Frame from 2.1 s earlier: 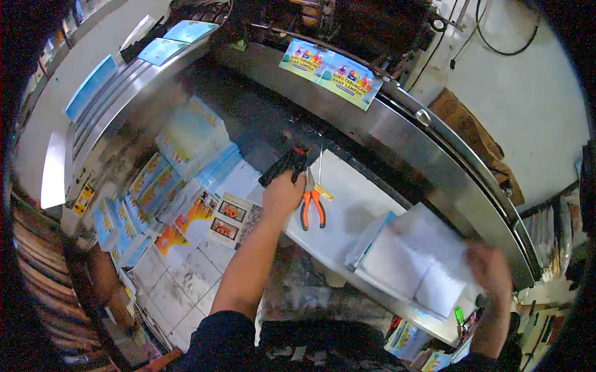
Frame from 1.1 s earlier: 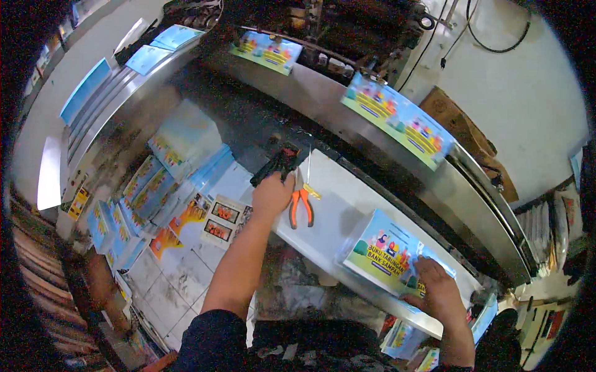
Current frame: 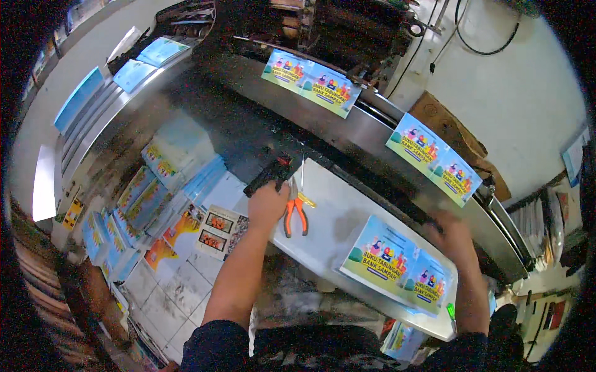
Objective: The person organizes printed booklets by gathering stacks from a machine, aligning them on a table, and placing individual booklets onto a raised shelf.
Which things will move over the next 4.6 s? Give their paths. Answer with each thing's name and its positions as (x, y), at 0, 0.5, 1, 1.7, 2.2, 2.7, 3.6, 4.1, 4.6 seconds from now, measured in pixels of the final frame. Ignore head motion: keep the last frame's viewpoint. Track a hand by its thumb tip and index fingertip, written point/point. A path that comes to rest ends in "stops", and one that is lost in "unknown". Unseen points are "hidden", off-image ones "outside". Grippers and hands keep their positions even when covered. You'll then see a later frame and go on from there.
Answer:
printed booklet: (399, 264) (398, 260) (465, 135) (277, 82) (277, 82) (277, 82) (277, 82) hidden hidden
printed booklet: hidden hidden (397, 265) (397, 265) (392, 257) (453, 174) (311, 84) stops
printed booklet: hidden hidden hidden hidden hidden (403, 266) (392, 259) (451, 205) (422, 143)
right hand: (429, 231)/(432, 213) (409, 300)/(413, 269) (502, 154)/(500, 135) (414, 285)/(423, 253) (410, 303)/(418, 265) (500, 181)/(498, 160) (404, 304)/(414, 262) (498, 202)/(497, 190) (442, 168)/(433, 149)

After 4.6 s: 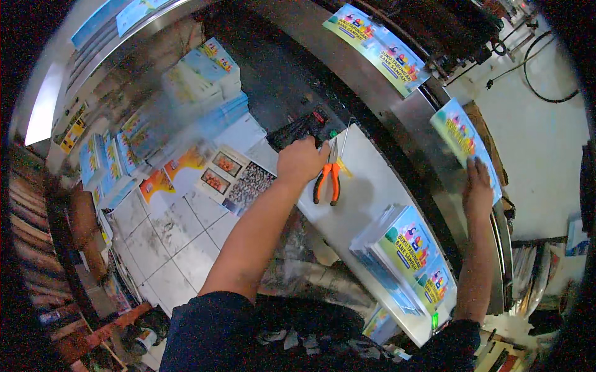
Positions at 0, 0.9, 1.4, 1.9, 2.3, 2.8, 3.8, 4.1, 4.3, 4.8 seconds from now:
printed booklet: (468, 151) (378, 49) (378, 49) (378, 49) (378, 49) hidden hidden hidden hidden hidden
printed booklet: (419, 258) (412, 250) (449, 234) (469, 156) (378, 45) (378, 45) (378, 45) (378, 45) hidden hidden
printed booklet: hidden hidden hidden (416, 258) (409, 250) (412, 251) (394, 52) stops
printed booklet: hidden hidden hidden hidden hidden hidden (411, 257) (410, 250) (412, 252) (522, 162)
right hand: (474, 180)/(473, 160) (410, 297)/(429, 259) (476, 255)/(476, 247) (465, 195)/(466, 182) (409, 299)/(427, 261) (414, 291)/(432, 258) (429, 275)/(442, 247) (410, 296)/(432, 258) (414, 292)/(431, 261) (537, 196)/(543, 177)

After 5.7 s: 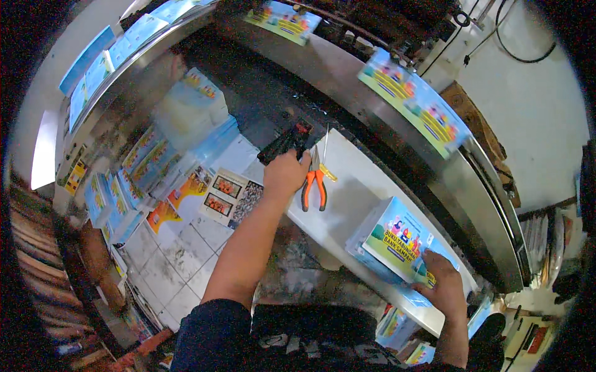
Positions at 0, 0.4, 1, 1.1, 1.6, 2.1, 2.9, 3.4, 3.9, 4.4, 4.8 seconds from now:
printed booklet: (411, 243) (419, 239) (460, 143) (344, 52) (344, 52) (344, 52) (344, 52) (344, 52) hidden hidden hidden
printed booklet: hidden hidden (417, 248) (417, 248) (410, 242) (442, 220) (341, 51) stops
printed booklet: hidden hidden hidden hidden hidden hidden (411, 242) (414, 238) (494, 136) (449, 126) (449, 126)
right hand: (415, 290)/(427, 256) (449, 270)/(453, 256) (464, 188)/(465, 172) (452, 216)/(457, 198) (419, 285)/(433, 251) (492, 232)/(492, 217) (419, 284)/(430, 251) (419, 283)/(427, 257) (522, 178)/(526, 156) (436, 249)/(446, 220) (417, 280)/(430, 245)

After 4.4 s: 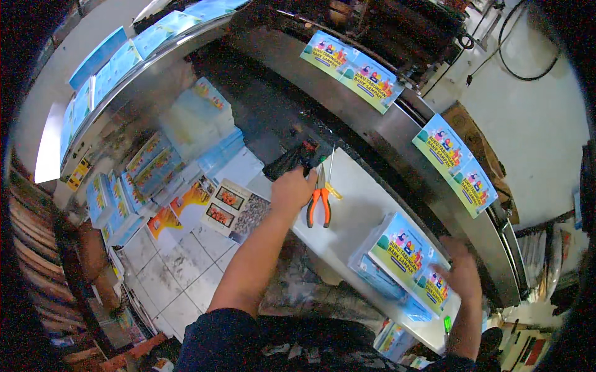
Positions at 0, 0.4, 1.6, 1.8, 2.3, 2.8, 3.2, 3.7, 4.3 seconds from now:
stack of printed booklets: (405, 265) (405, 265) (405, 265) (405, 265) (405, 265) (405, 265) (423, 258) (429, 256) (430, 259)
printed booklet: (413, 260) (412, 257) (344, 57) stops
printed booklet: hidden hidden (417, 259) (415, 258) (415, 254) (418, 246) (492, 211) (479, 138) (461, 166)
left hand: (314, 170)/(301, 176) (315, 170)/(302, 176) (315, 171)/(302, 176) (317, 169)/(305, 176) (316, 168)/(303, 174) (385, 191)/(384, 188) (400, 225)/(399, 211) (398, 236)/(403, 214) (396, 236)/(402, 213)
right hand: (436, 266)/(446, 239) (416, 296)/(430, 262) (455, 227)/(458, 210) (415, 302)/(427, 267) (418, 296)/(429, 268) (429, 279)/(428, 268) (521, 235)/(525, 227) (501, 141)/(498, 123) (433, 225)/(436, 217)

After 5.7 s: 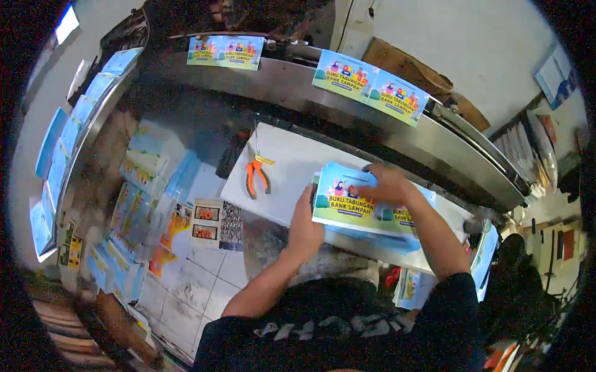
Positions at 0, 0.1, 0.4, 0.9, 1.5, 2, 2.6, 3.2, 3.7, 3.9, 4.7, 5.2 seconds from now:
stack of printed booklets: (371, 205) (367, 206) (365, 211) (371, 215) (370, 213) (357, 235) (368, 231) (370, 198) (363, 198) (368, 209) (352, 211) (355, 211)
printed booklet: hidden hidden hidden hidden hidden hidden hidden hidden hidden hidden (356, 210) (361, 171)
left hand: (319, 211)/(309, 186) (314, 211)/(308, 187) (311, 198)/(298, 172) (318, 196)/(313, 175) (325, 188)/(311, 152) (371, 236)/(366, 223) (325, 202)/(317, 155) (315, 221)/(291, 165) (310, 210)/(297, 180) (322, 202)/(303, 178) (294, 160)/(325, 176) (305, 166)/(322, 173)
right hand: (354, 192)/(366, 177) (350, 196)/(363, 178) (339, 200)/(358, 182) (408, 226)/(415, 211) (410, 220)/(415, 210) (393, 263)/(406, 254) (412, 261)/(421, 244) (406, 232)/(431, 194) (398, 225)/(416, 199) (409, 221)/(414, 207) (374, 249)/(374, 218) (414, 187)/(408, 176)

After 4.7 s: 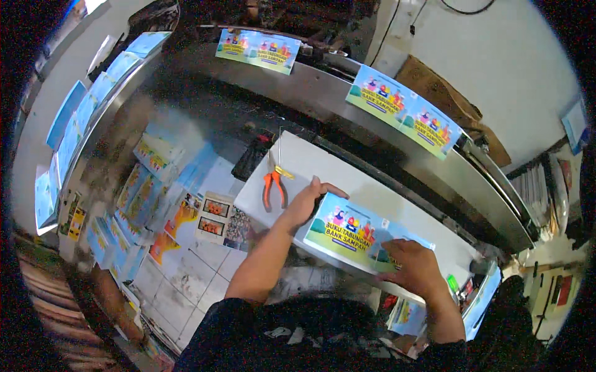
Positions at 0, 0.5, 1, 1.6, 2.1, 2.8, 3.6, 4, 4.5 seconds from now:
printed booklet: (371, 235) (384, 199) (476, 51) (272, 49) stops
printed booklet: hidden hidden (375, 236) (375, 236) (376, 234) (459, 68) (417, 119) stops
left hand: (316, 175)/(345, 195) (327, 183)/(343, 192) (341, 203)/(345, 196) (340, 200)/(344, 197) (337, 185)/(348, 196) (326, 181)/(347, 194) (254, 119)/(251, 114) (254, 132)/(255, 123) (259, 119)/(250, 110)
right hand: (382, 277)/(388, 245) (433, 222)/(429, 209) (500, 108)/(493, 82) (405, 220)/(411, 189) (380, 275)/(388, 246) (489, 104)/(485, 84) (450, 236)/(458, 219) (467, 251)/(474, 244) (458, 259)/(466, 247)

